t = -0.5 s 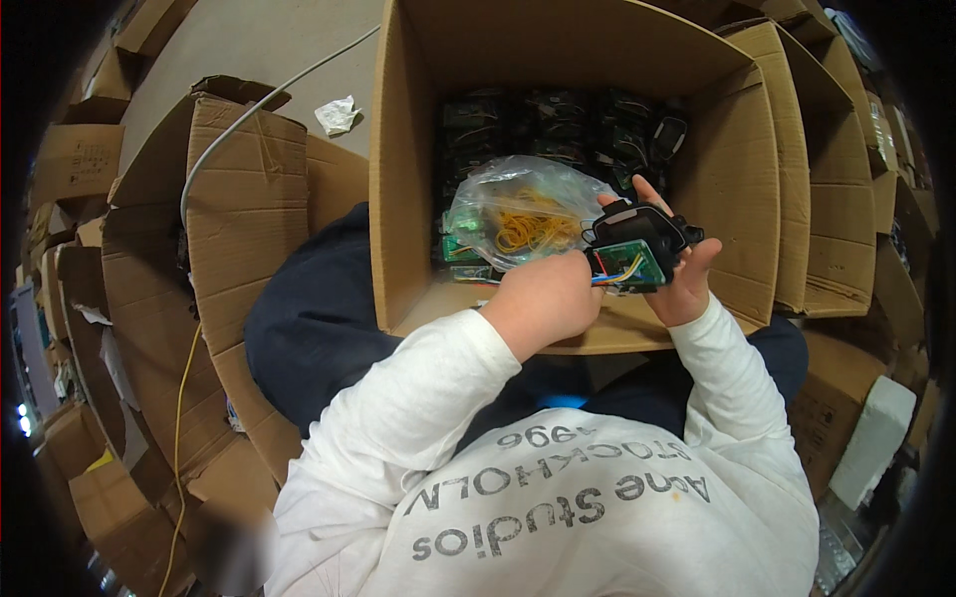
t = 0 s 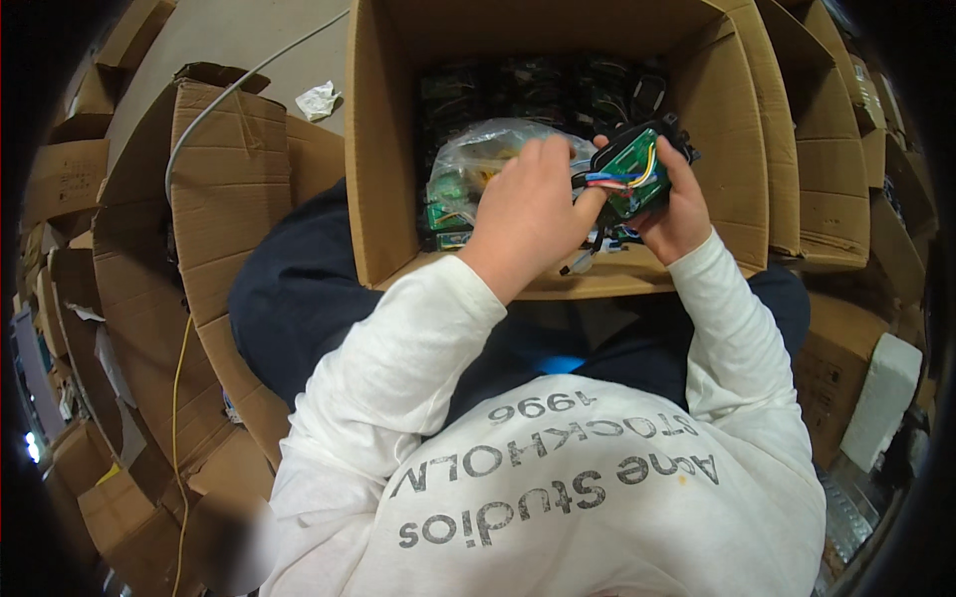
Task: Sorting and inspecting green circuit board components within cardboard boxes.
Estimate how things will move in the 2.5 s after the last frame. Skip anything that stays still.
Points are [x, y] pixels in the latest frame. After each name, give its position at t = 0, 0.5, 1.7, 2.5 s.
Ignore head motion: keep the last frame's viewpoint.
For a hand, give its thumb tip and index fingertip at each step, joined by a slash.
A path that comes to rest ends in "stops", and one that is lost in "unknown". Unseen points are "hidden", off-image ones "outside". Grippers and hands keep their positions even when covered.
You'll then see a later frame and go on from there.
green circuit board with black housing and wires: [629, 173] [641, 174] [697, 221] [628, 216]
yellow rubber band: hidden hidden [690, 182] [646, 214]
left hand: [595, 190]/[569, 162] [613, 198]/[609, 178] [638, 222]/[655, 188] [600, 225]/[596, 196]
right hand: [656, 142]/[611, 138] [686, 133]/[627, 118] [731, 127]/[720, 94] [646, 236]/[638, 140]

